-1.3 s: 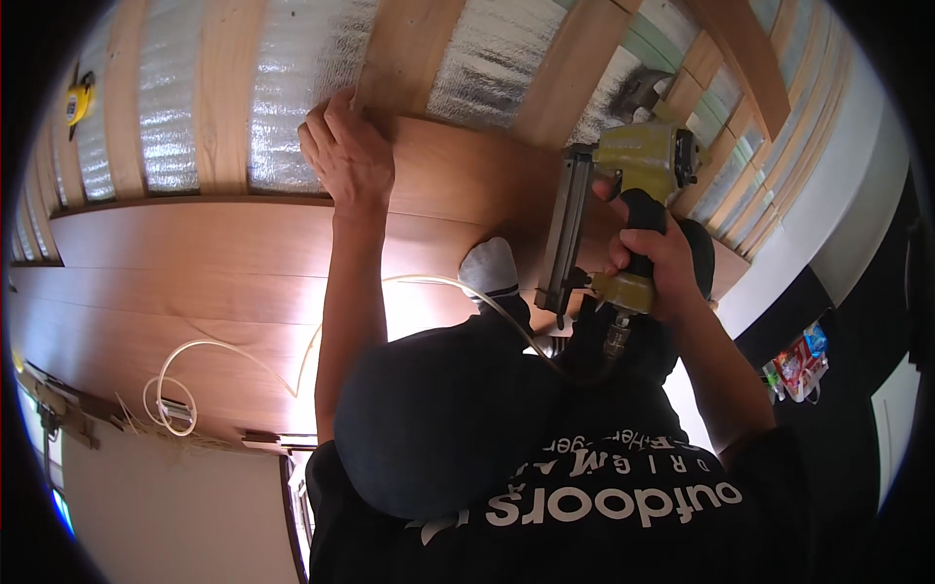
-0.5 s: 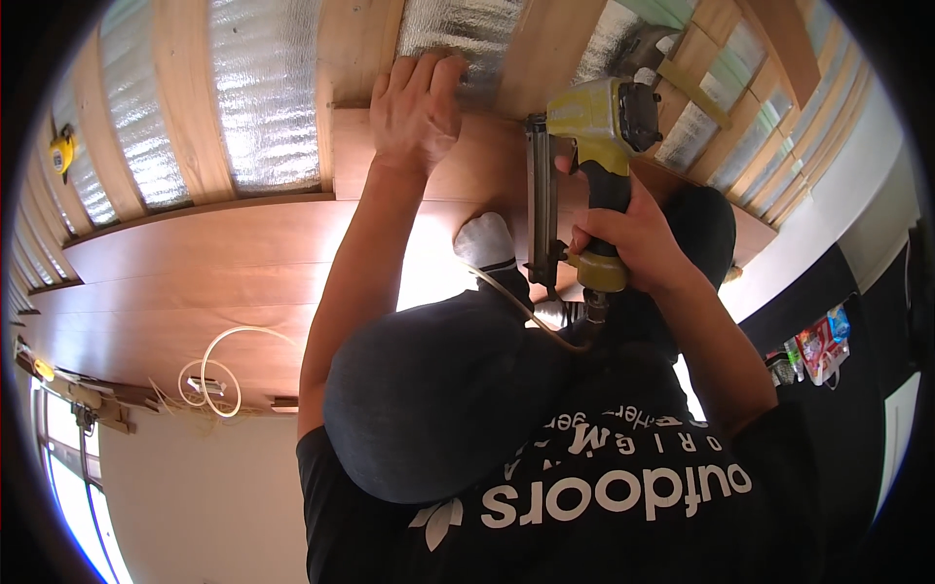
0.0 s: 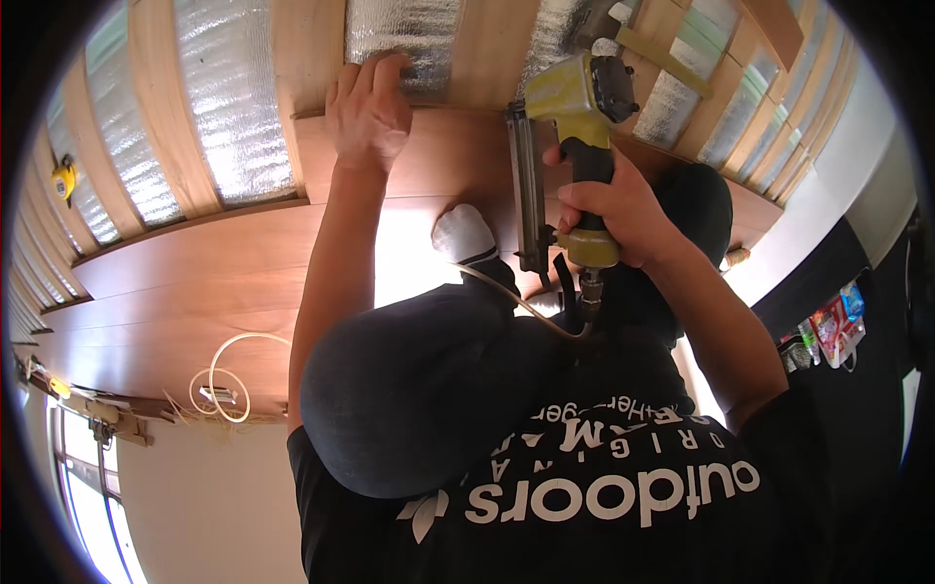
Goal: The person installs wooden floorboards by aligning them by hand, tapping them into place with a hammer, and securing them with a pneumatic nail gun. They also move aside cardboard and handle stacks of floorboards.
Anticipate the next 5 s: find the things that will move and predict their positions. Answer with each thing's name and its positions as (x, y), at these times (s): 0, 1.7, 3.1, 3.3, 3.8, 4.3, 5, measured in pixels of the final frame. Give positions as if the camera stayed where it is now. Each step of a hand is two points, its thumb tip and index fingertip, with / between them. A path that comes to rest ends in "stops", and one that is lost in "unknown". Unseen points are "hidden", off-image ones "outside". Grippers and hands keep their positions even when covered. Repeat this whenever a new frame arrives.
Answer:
yellow pneumatic nail gun: (576, 143) (701, 195) (724, 191) (724, 185) (725, 182) (732, 196) (686, 316)
left hand: (389, 77)/(406, 62) (506, 98)/(521, 95) (624, 121)/(632, 121) (625, 129)/(635, 131) (629, 131)/(636, 133) (624, 118)/(633, 122) (672, 25)/(643, 22)
right hand: (569, 200)/(555, 160) (692, 227)/(684, 202) (715, 226)/(711, 208) (718, 233)/(709, 202) (723, 222)/(712, 193) (728, 235)/(720, 207) (677, 325)/(678, 315)

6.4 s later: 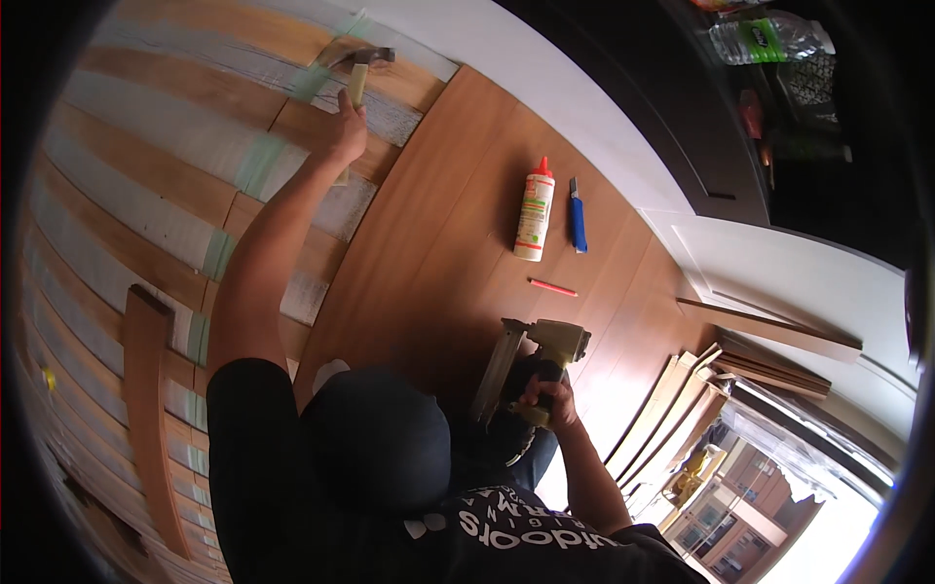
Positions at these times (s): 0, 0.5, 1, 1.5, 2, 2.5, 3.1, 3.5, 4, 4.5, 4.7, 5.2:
yellow pneumatic nail gun: (541, 359) (547, 353) (410, 299) (320, 342) (327, 329) (329, 311) (347, 261) (350, 241) (371, 211) (414, 61) (407, 140) (401, 139)
claw hammer with pale yellow handle: (355, 91) (391, 106) (316, 154) stops
left hand: (367, 111)/(352, 92) (384, 128)/(373, 103) (192, 355)/(184, 344) (214, 397)/(197, 390) (217, 399)/(199, 389) (215, 395)/(199, 386) (315, 306)/(309, 294) (376, 339)/(368, 344) (374, 341)/(366, 345) (434, 242)/(430, 246) (438, 235)/(434, 240) (433, 231)/(430, 238)
right hand: (547, 381)/(540, 391) (555, 369)/(546, 382) (427, 353)/(426, 343) (338, 389)/(334, 348) (349, 381)/(345, 350) (352, 357)/(347, 331) (360, 297)/(355, 271) (366, 273)/(362, 258) (389, 246)/(387, 223) (440, 88)/(434, 70) (423, 168)/(419, 152) (422, 163)/(417, 158)

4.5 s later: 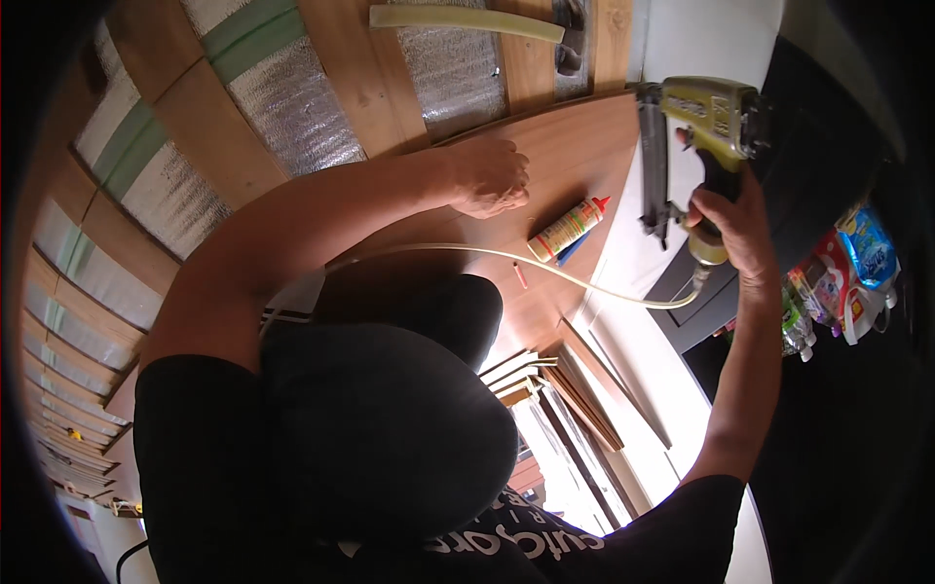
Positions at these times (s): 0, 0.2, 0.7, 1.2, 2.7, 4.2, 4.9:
yellow pneumatic nail gun: (704, 139) (601, 136) (593, 116) (610, 119) (686, 113) hidden hidden
claw hammer with pale yellow handle: (482, 20) (482, 20) (482, 20) (482, 20) (482, 20) (482, 20) outside
left hand: (500, 202)/(492, 200) (501, 192)/(491, 190) (505, 188)/(495, 190) (502, 190)/(492, 192) (546, 172)/(535, 171) unknown
right hand: (698, 193)/(697, 156) (607, 194)/(597, 154) (601, 179)/(584, 149) (612, 173)/(596, 145) (677, 152)/(663, 125) (469, 348)/(482, 339) (493, 327)/(497, 314)

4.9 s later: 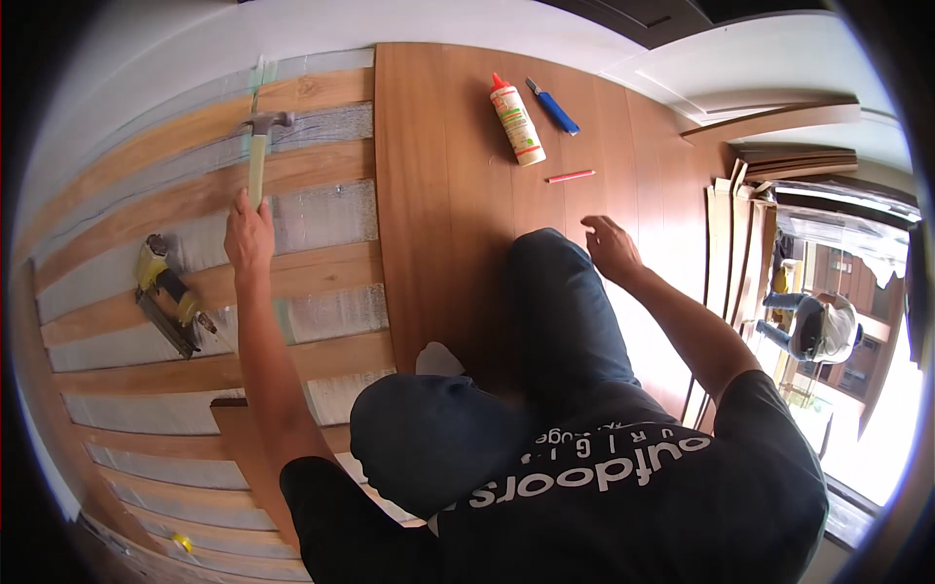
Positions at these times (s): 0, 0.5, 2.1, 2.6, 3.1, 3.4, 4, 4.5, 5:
left hand: (266, 203)/(249, 193) (333, 392)/(324, 379) unknown
right hand: (587, 235)/(580, 224) (477, 171)/(482, 169) (633, 341)/(645, 349) (640, 347)/(652, 356) (633, 338)/(646, 346) (631, 350)/(644, 357) (631, 367)/(646, 370) (696, 279)/(703, 285) unknown

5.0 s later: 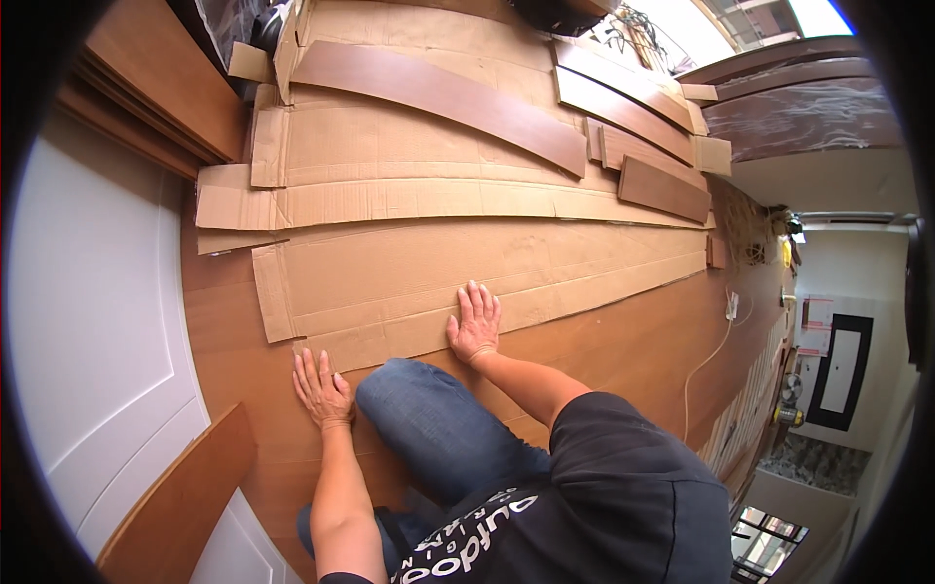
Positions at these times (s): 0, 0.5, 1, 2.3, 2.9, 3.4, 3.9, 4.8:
brown floorboard with grooved underside: (450, 92) (450, 92) (447, 95) (61, 327) (81, 422) (76, 413) (114, 467) (132, 455)
brown floorboard: (178, 496) (178, 496) (178, 496) (178, 496) (178, 496) (160, 531) (144, 572) outside

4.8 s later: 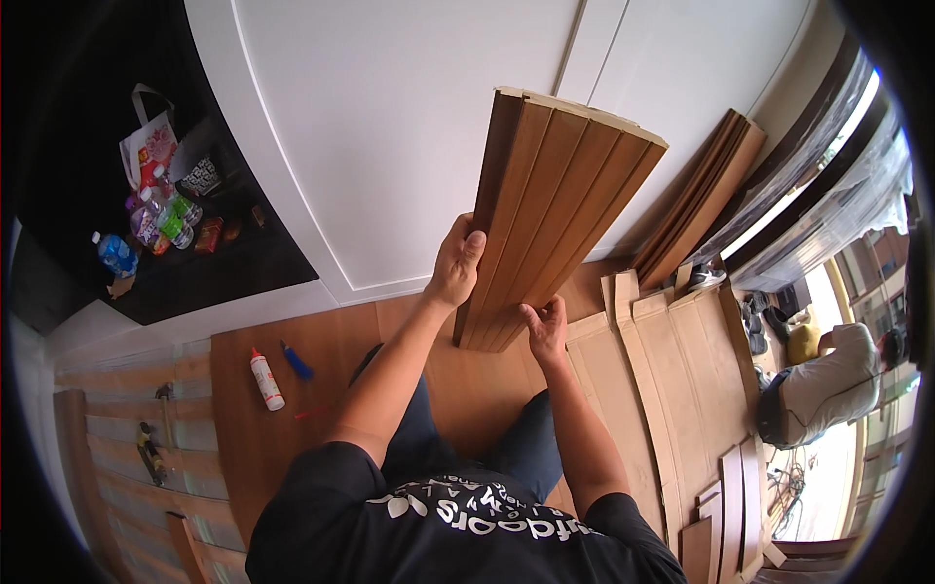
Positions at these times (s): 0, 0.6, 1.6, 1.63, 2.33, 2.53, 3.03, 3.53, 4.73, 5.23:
brown floorboard with grooved underside: (544, 219) (591, 298) (478, 254) (482, 248) (577, 213) (589, 200) (563, 210) (570, 195) (602, 172) (602, 172)
brown floorboard: (494, 197) (484, 182) (603, 303) stops
left hand: (486, 235)/(490, 222) (457, 188)/(459, 189) (542, 268)/(565, 268) (551, 270)/(574, 272) (571, 134)/(565, 121) (588, 143)/(563, 133) (566, 147)/(539, 148) (570, 152)/(542, 152) (679, 216)/(668, 193) (727, 201)/(702, 176)
right hand: (523, 305)/(535, 294) (545, 336)/(545, 321) (512, 316)/(507, 308) (515, 316)/(509, 307) (591, 484)/(590, 485) (582, 497)/(582, 498) (589, 497)/(588, 499) (579, 491)/(578, 493) (616, 452)/(632, 456) (614, 455)/(630, 458)

